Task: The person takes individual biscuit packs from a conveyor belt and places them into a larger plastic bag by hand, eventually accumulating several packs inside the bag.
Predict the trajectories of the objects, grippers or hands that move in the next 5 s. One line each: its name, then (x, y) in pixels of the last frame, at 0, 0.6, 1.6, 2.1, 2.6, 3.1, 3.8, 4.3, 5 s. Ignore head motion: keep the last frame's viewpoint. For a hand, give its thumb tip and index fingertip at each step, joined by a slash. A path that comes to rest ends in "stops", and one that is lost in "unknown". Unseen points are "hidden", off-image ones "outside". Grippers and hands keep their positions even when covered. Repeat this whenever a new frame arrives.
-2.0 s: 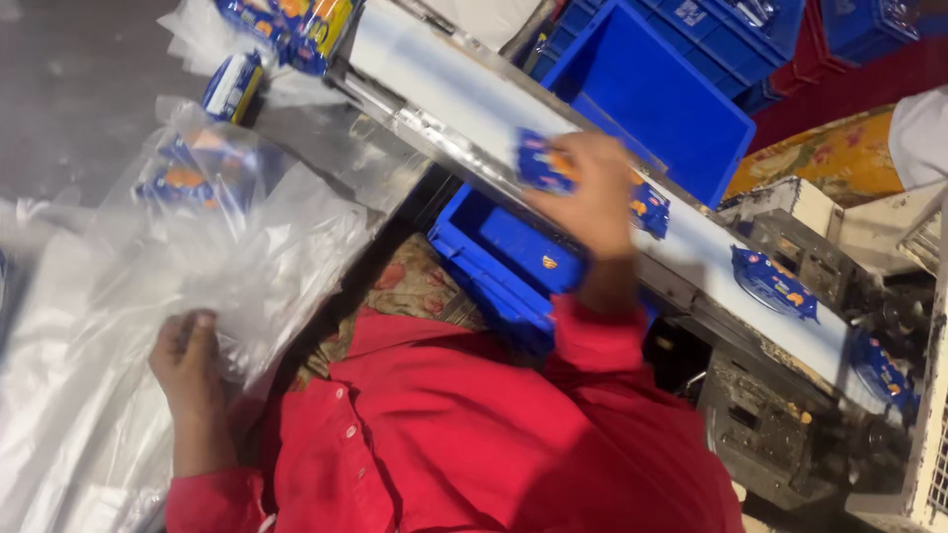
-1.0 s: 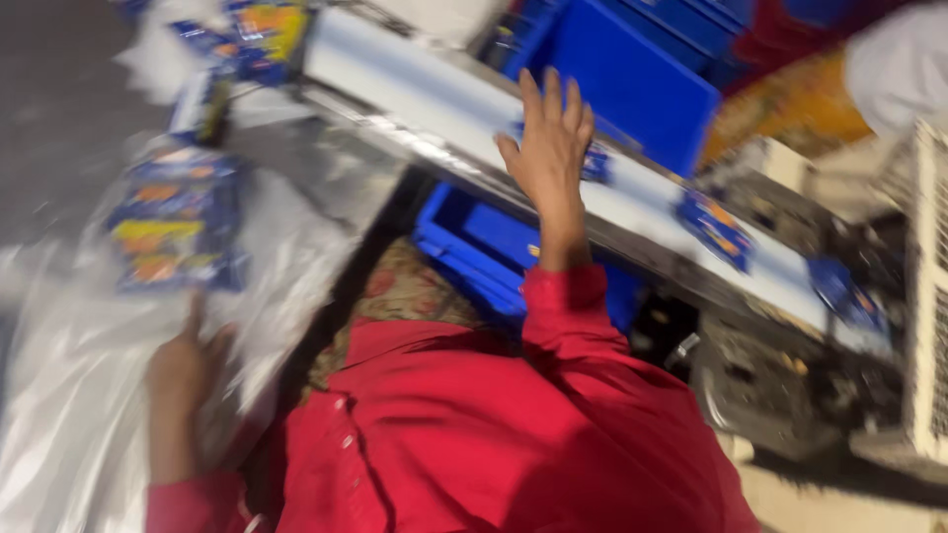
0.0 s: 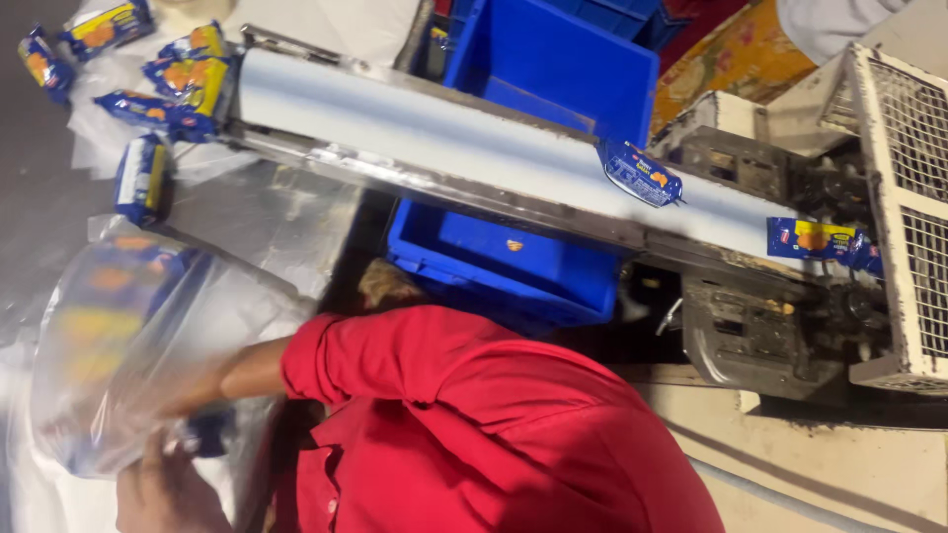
clear plastic bag: (156, 341) (153, 334) (167, 341) (136, 342) (22, 399) (46, 357) (5, 393) (24, 362) (45, 352)
pair of blue biscuit packs: (185, 432) (75, 405) (34, 407) stops
pair of blue biscuit packs: (640, 173) (640, 173) (505, 150) (514, 127) (249, 407) (152, 263) stops
pair of blue biscuit packs: hidden hidden hidden hidden (593, 191) (593, 191) (362, 243) (149, 316) (149, 316)
pair of blue biscuit packs: hidden hidden hidden hidden hidden hidden (643, 200) (643, 200) (502, 175)
left hand: (168, 459)/(155, 445) (262, 443)/(248, 438) (188, 415)/(190, 415) (193, 402)/(189, 400) (160, 406)/(158, 401) (205, 422)/(189, 434) (136, 418)/(176, 384) (207, 393)/(211, 385) (165, 395)/(177, 392)
right hand: (151, 475)/(80, 449) (128, 422)/(57, 385) (503, 192)/(522, 142) (538, 158)/(549, 104) (355, 385)/(303, 365) (342, 199)/(334, 189) (416, 275)/(390, 225) (337, 227)/(332, 201) (512, 213)/(514, 155)

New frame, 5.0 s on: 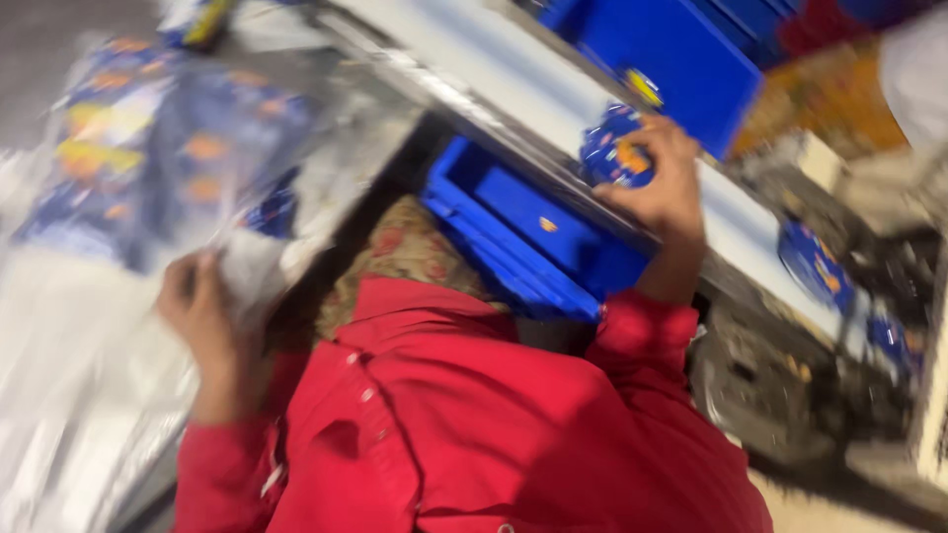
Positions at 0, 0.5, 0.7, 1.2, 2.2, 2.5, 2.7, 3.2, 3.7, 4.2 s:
clear plastic bag: (170, 163) (114, 192) (114, 163) outside stops
clear plastic bag: hidden hidden hidden (129, 249) (87, 265) (103, 259) (74, 271) (143, 261) (108, 286) (192, 236)
pair of blue biscuit packs: (619, 151) (171, 258) (172, 241) hidden hidden hidden hidden hidden hidden hidden
pair of blue biscuit packs: hidden (651, 217) (651, 217) (651, 217) (252, 162) (162, 230) (157, 225) (201, 324) (109, 298) (186, 217)
left hand: (209, 258)/(218, 259) (268, 300)/(258, 287) (278, 317)/(233, 293) (246, 314)/(234, 307) (229, 301)/(220, 306) (244, 303)/(237, 302) (243, 311)/(242, 304) (218, 302)/(226, 291) (265, 306)/(254, 303) (274, 328)/(264, 323)
right hand: (592, 197)/(616, 141) (265, 287)/(210, 255) (257, 273)/(228, 213) (358, 83)/(363, 24) (323, 232)/(297, 152) (191, 266)/(148, 208) (225, 267)/(174, 198) (289, 344)/(227, 297) (179, 335)/(130, 270) (215, 253)/(173, 188)

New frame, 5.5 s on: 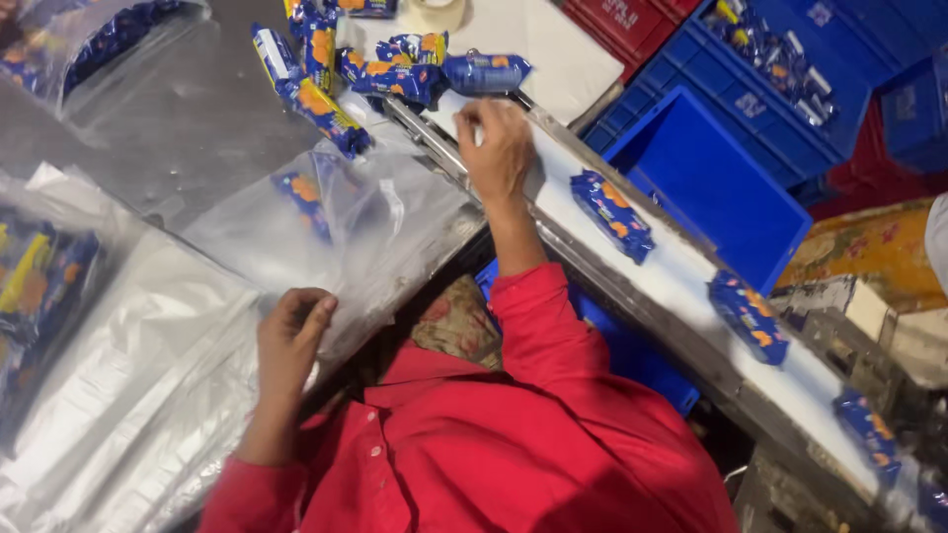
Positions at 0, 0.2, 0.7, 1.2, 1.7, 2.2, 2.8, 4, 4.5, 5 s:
clear plastic bag: (333, 237) (342, 230) (338, 242) (318, 253) (340, 265) (341, 242) (322, 252) (357, 233) (341, 233) (316, 215)
pair of blue biscuit packs: (612, 216) (612, 216) (572, 208) (279, 248) (268, 274) (268, 274) hidden hidden hidden hidden
pair of blue biscuit packs: hidden hidden hidden (670, 271) (539, 170) (471, 123) (288, 260) (254, 249) stops
pair of blue biscuit packs: hidden hidden hidden hidden hidden hidden hidden (455, 75) (472, 211) (403, 189)
left hand: (334, 297)/(331, 296) (347, 300)/(333, 291) (294, 256)/(278, 243) (372, 347)/(362, 343) (332, 315)/(312, 283) (323, 294)/(317, 288) (359, 313)/(350, 298) (357, 329)/(349, 330) (318, 323)/(327, 318) (354, 294)/(345, 293)
right hand: (451, 116)/(466, 99) (475, 117)/(490, 75) (571, 236)/(586, 186) (282, 293)/(254, 244) (534, 176)/(557, 134) (483, 163)/(494, 100) (343, 292)/(322, 249) (453, 110)/(463, 54) (473, 273)/(472, 219) (399, 250)/(398, 223)

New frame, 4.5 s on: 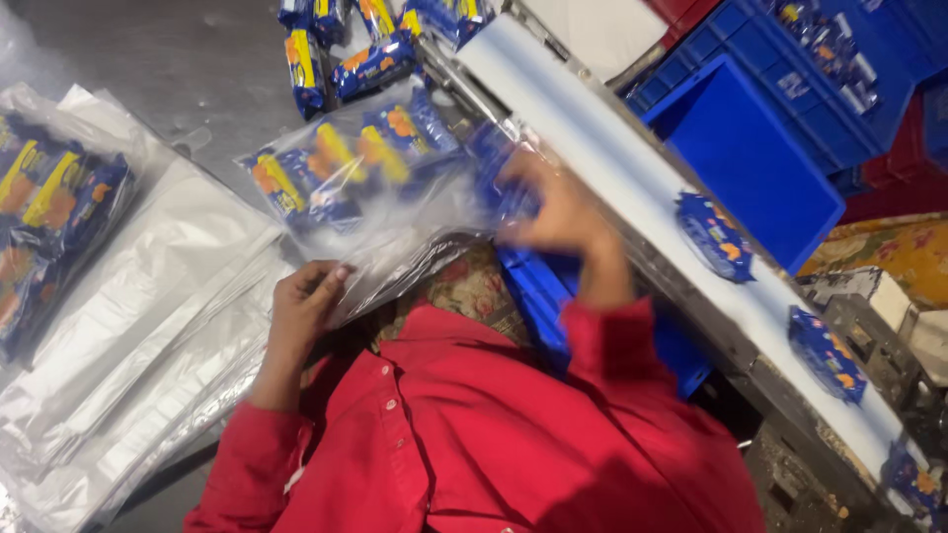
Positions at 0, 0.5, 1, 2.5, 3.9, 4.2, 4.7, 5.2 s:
clear plastic bag: (370, 185) (350, 164) (329, 163) (358, 159) (298, 160) (308, 167) outside outside
clear plastic bag: hidden hidden hidden hidden hidden hidden (171, 258) (149, 248)
pair of blue biscuit packs: (504, 178) (434, 150) (398, 138) (398, 138) (398, 138) hidden hidden hidden
pair of blue biscuit packs: (715, 237) (715, 237) (635, 176) (343, 178) (343, 178) hidden hidden hidden
pair of blue biscuit packs: hidden hidden hidden (645, 213) (310, 223) (314, 228) hidden hidden
pair of blue biscuit packs: hidden hidden hidden hidden (491, 192) (491, 192) (538, 46) (603, 137)
left hand: (340, 271)/(348, 269) (377, 248)/(367, 246) (344, 260)/(347, 262) (366, 252)/(361, 254) (358, 283)/(358, 275) (240, 307)/(212, 284) (156, 331)/(156, 336) (140, 306)/(135, 312)
right hand: (501, 238)/(505, 184) (424, 210)/(427, 183) (616, 220)/(651, 174) (661, 201)/(718, 187) (336, 240)/(308, 194) (346, 272)/(347, 189) (540, 72)/(576, 28) (584, 195)/(610, 138)

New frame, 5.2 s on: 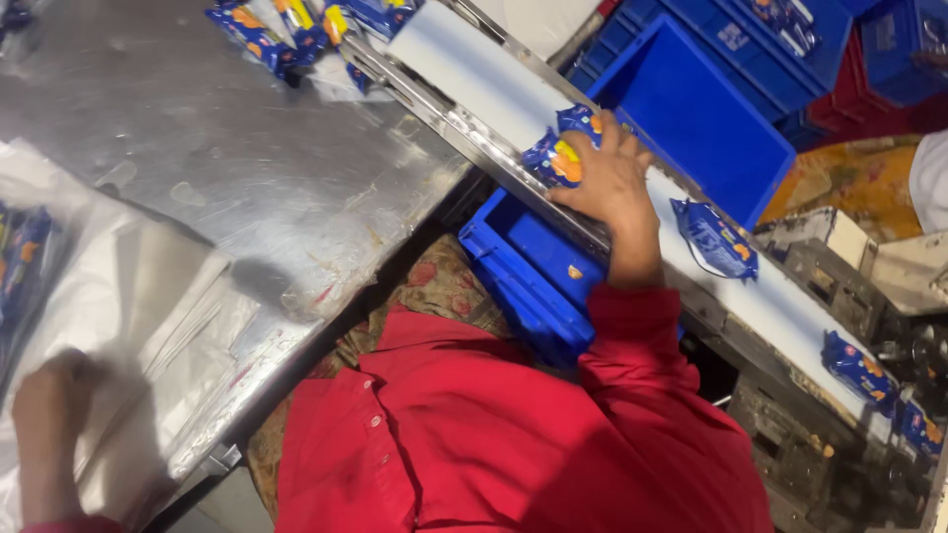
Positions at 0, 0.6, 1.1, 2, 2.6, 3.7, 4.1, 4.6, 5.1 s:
clear plastic bag: (104, 311) (126, 323) (233, 276) (282, 230) (267, 244) (296, 229) (300, 238) (253, 244) (253, 230)
pair of blue biscuit packs: (563, 148) (87, 405) (194, 234) (271, 145) stops
pair of blue biscuit packs: hidden hidden hidden (517, 124) (483, 211) (231, 196) stops
pair of blue biscuit packs: hidden hidden hidden hidden hidden (483, 84) (529, 140) (221, 278) (198, 249)
left hand: (106, 374)/(101, 380) (49, 357)/(49, 359) (202, 366)/(198, 357) (273, 331)/(271, 330) (206, 318)/(219, 311) (298, 312)/(292, 305) (266, 304)/(265, 298) (318, 339)/(309, 329) (294, 333)/(289, 323)
right hand: (552, 195)/(569, 134) (190, 405)/(100, 394) (214, 243)/(199, 201) (383, 202)/(388, 188) (498, 260)/(482, 202) (375, 170)/(377, 164) (525, 181)/(549, 113) (281, 300)/(246, 253) (324, 235)/(325, 217)

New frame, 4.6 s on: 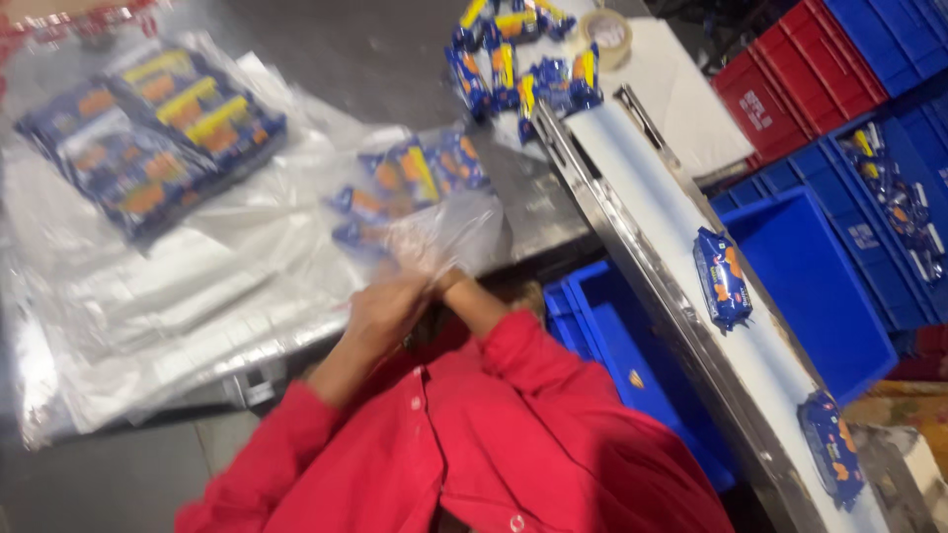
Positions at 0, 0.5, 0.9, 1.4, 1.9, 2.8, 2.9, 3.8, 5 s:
clear plastic bag: (415, 200) (406, 193) (428, 199) (437, 194) (448, 185) (442, 173) (449, 175) (445, 200) (425, 195)
pair of blue biscuit packs: (363, 219) (354, 191) stops
pair of blue biscuit packs: (721, 278) (721, 278) (703, 231) (501, 194) (502, 186) stops
pair of blue biscuit packs: hidden hidden hidden (777, 329) (693, 231) (460, 200) (469, 207) (447, 222) (447, 222)
pair of blue biscuit packs: hidden hidden hidden hidden hidden (790, 323) (790, 323) (855, 361) (409, 266)
left hand: (427, 295)/(426, 283) (398, 287)/(396, 278) (395, 263)/(389, 260) (427, 279)/(424, 270) (443, 270)/(435, 267) (439, 270)/(435, 262) (434, 261)/(428, 257) (413, 265)/(408, 266) (370, 268)/(358, 250)
right hand: (395, 258)/(390, 209) (459, 219)/(465, 206) (678, 262)/(713, 221) (483, 263)/(480, 206) (671, 238)/(698, 209) (420, 224)/(443, 172) (459, 257)/(464, 222) (803, 369)/(863, 360) (425, 288)/(414, 257)

